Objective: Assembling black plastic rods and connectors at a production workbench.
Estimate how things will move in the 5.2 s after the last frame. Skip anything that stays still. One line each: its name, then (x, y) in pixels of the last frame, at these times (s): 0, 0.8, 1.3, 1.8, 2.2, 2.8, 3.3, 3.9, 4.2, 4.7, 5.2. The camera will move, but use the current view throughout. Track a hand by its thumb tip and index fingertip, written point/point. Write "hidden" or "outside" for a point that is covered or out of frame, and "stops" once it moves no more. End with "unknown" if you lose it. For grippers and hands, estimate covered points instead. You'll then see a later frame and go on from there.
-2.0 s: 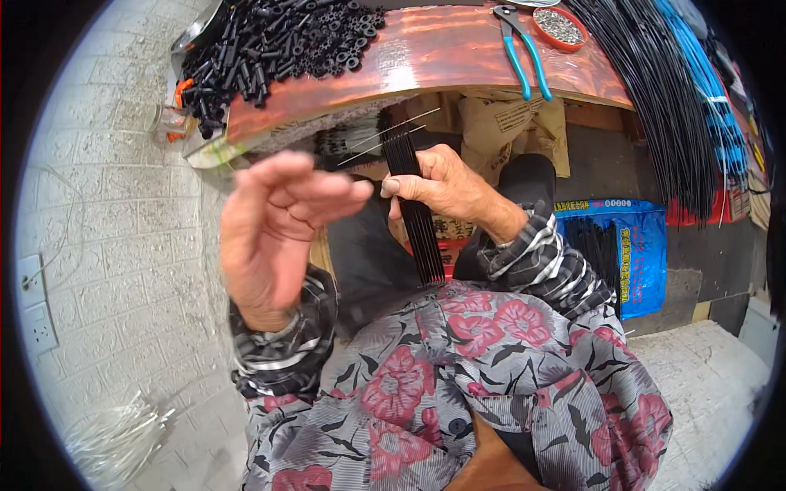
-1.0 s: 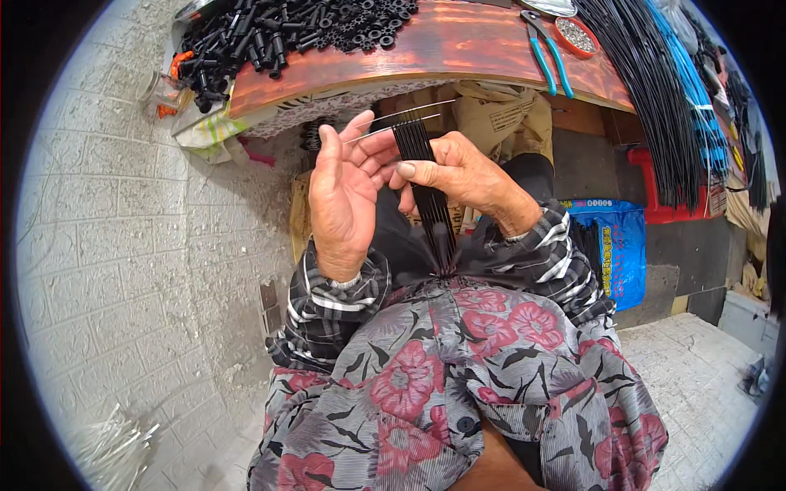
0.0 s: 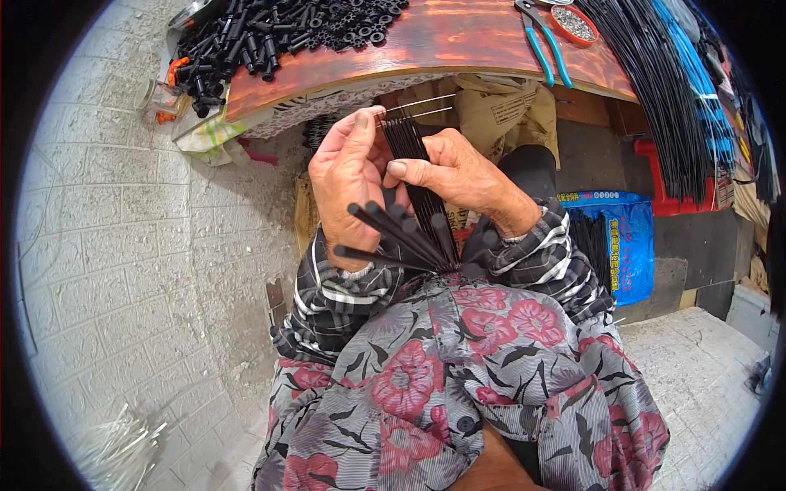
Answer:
long black plastic sleeve connector: hidden hidden hidden hidden hidden hidden (237, 40) (241, 61) (244, 72) (355, 121) (349, 122)
left hand: (356, 114)/(379, 110) (393, 134)/(396, 129) (387, 136)/(395, 126) (288, 81)/(288, 70) (248, 45)/(256, 34) (266, 52)/(282, 37) (241, 43)/(238, 37) (273, 68)/(253, 70) (280, 64)/(274, 63) (376, 108)/(382, 91) (370, 107)/(380, 86)
right hand: (396, 168)/(399, 189) (400, 162)/(399, 183) (406, 160)/(401, 177) (409, 162)/(407, 185) (412, 155)/(410, 178) (417, 154)/(413, 175) (413, 156)/(411, 178) (408, 158)/(414, 181) (410, 154)/(410, 178) stops

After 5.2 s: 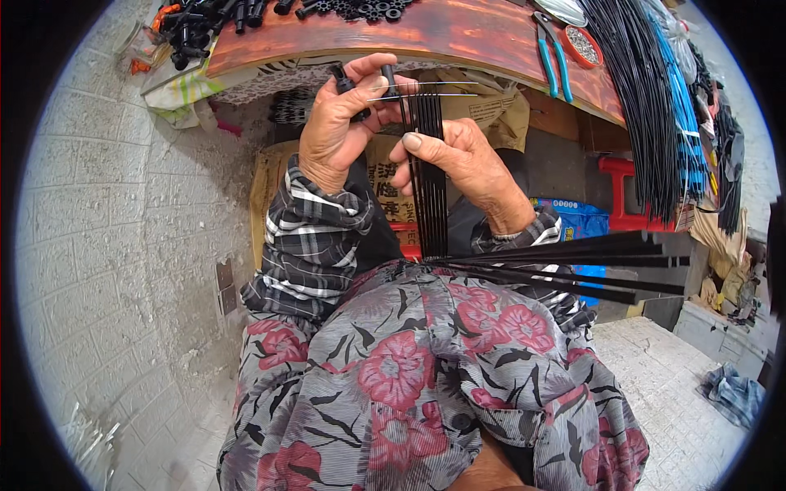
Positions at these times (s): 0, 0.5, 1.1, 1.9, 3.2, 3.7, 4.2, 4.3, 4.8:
short black plastic connector: (389, 82) (387, 79) (378, 78) (379, 79) (382, 76) (394, 77) (393, 79) (394, 78) (368, 71)
long black plastic sleeve connector: (349, 92) (346, 89) (341, 89) (338, 90) (338, 91) (347, 91) (338, 99) (338, 101) (330, 94)
left hand: (377, 79)/(390, 60) (370, 75)/(381, 55) (366, 75)/(370, 56) (365, 77)/(374, 57) (368, 78)/(378, 54) (378, 83)/(388, 56) (373, 91)/(389, 61) (376, 96)/(389, 65) (366, 75)/(373, 70)

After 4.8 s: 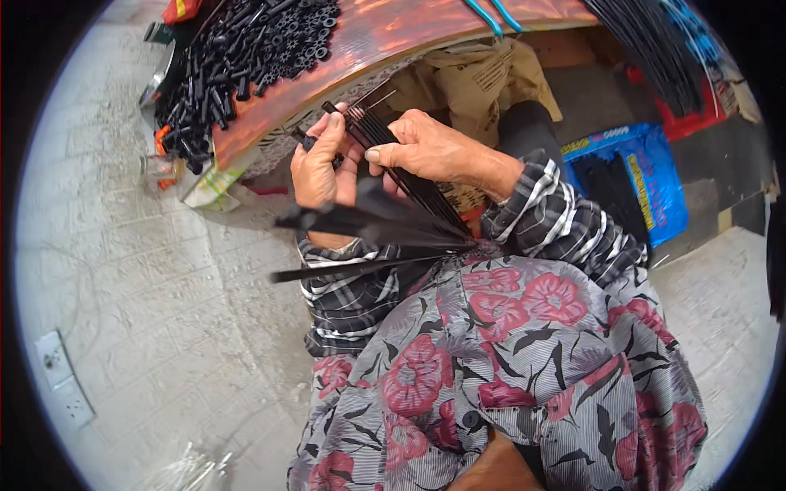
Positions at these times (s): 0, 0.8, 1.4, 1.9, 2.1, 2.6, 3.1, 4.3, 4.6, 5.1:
bundle of hinged black rods threaded on wires: (424, 193) (416, 196) (423, 189) (420, 190) (418, 192) (415, 194) (419, 195) (425, 183) stops
short black plastic connector: (333, 113) (329, 113) (343, 106) (336, 109) (335, 107) (327, 120) (337, 113) (357, 107) (366, 99) (358, 107)
long black plastic sleeve connector: (313, 146) (309, 157) (324, 151) (314, 158) (313, 157) (306, 169) (315, 161) (324, 156) (337, 151) (319, 81)
left hand: (330, 118)/(338, 109) (326, 121)/(319, 113) (336, 118)/(337, 117) (330, 123)/(323, 107) (323, 123)/(319, 108) (319, 131)/(305, 111) (331, 125)/(318, 100) (359, 140)/(333, 97) (337, 139)/(342, 114) (298, 72)/(316, 54)
right hand: (370, 160)/(382, 174) (363, 147)/(389, 153) (372, 141)/(395, 159) (368, 152)/(391, 160) (367, 151)/(386, 158) (364, 153)/(407, 165) (371, 145)/(383, 158) (388, 142)/(360, 110) (395, 131)/(370, 106) (386, 144)/(365, 123)

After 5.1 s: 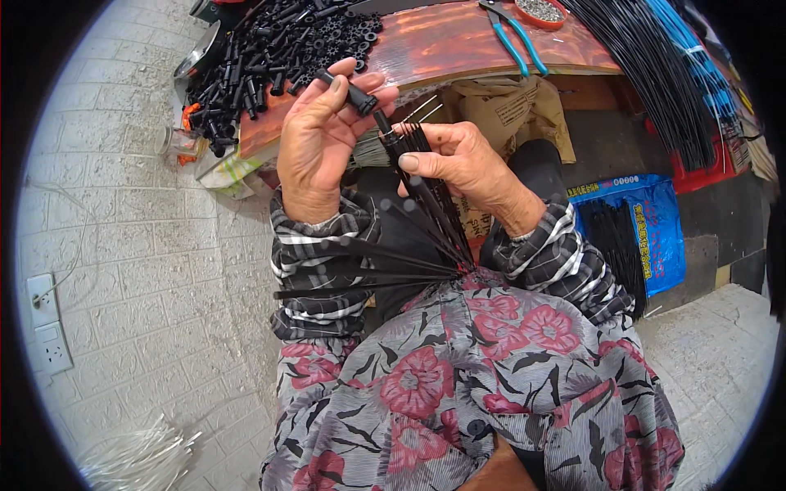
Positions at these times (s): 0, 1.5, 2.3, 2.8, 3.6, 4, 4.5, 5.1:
long black plastic sleeve connector: (350, 93) (384, 92) (380, 91) (382, 91) (390, 92) (391, 97) (389, 99) (379, 96)
left hand: (333, 81)/(351, 66) (379, 91)/(382, 72) (377, 91)/(383, 71) (379, 94)/(387, 72) (407, 126)/(388, 57) (405, 129)/(394, 73) (404, 130)/(391, 74) (384, 139)/(357, 72)
right hand: (404, 163)/(386, 141) (413, 150)/(396, 138) (412, 142)/(402, 144) (414, 148)/(404, 141) (414, 146)/(404, 137) (412, 146)/(404, 142) (411, 149)/(403, 142) (405, 154)/(396, 148)

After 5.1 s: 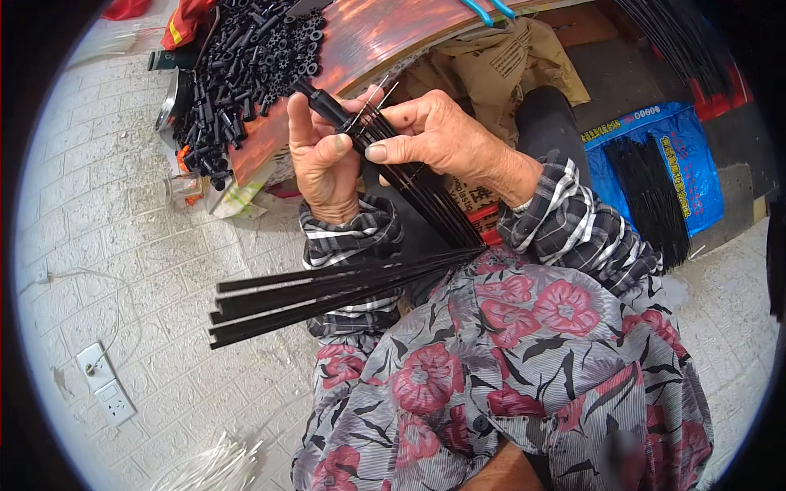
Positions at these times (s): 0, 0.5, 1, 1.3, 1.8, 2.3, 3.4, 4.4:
bundle of hinged black rods threaded on wires: (426, 194) (417, 201) (422, 190) (424, 186) (400, 190) (402, 196) (398, 196) (394, 199)
long black plastic sleeve connector: (325, 106) (315, 118) (322, 107) (329, 98) (314, 104) (303, 118) (296, 124) (295, 131)
left hand: (347, 146)/(293, 91) (333, 145)/(299, 100) (333, 137)/(311, 95) (247, 339)/(258, 193) (354, 149)/(333, 137) (340, 133)/(326, 127) (315, 141)/(311, 129) (313, 150)/(307, 136)
right hand: (371, 156)/(364, 150) (359, 163)/(352, 159) (373, 156)/(357, 145) (373, 149)/(363, 143) (362, 148)/(344, 133) (360, 162)/(337, 128) (352, 157)/(381, 163) (353, 162)/(384, 171)

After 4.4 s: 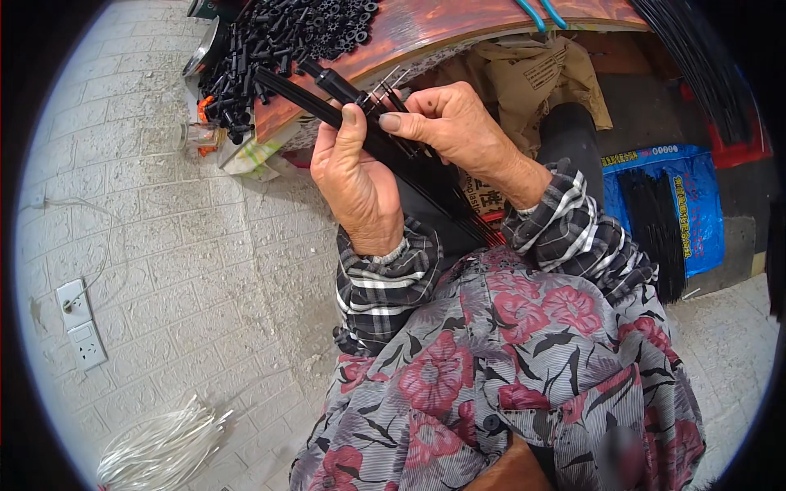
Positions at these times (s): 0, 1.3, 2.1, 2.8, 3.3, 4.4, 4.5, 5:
bundle of hinged black rods threaded on wires: (418, 169) (427, 170) (426, 166) (429, 156) (422, 166) (418, 160) (420, 160) (414, 163)
long black plastic sleeve connector: (334, 85) (343, 77) (348, 69) (349, 58) (346, 73) (347, 70) (349, 71) (347, 79)
left hand: (348, 105)/(344, 92) (349, 91)/(359, 90) (364, 81)/(371, 80) (361, 67)/(371, 65) (347, 88)/(365, 81) (340, 82)/(367, 77) (344, 84)/(370, 77) (335, 95)/(365, 85)
right hand: (384, 126)/(411, 142) (380, 117)/(408, 129) (385, 119)/(401, 125) (387, 108)/(410, 123) (385, 115)/(408, 130) (385, 112)/(406, 122) (389, 109)/(409, 119) (382, 120)/(404, 128)

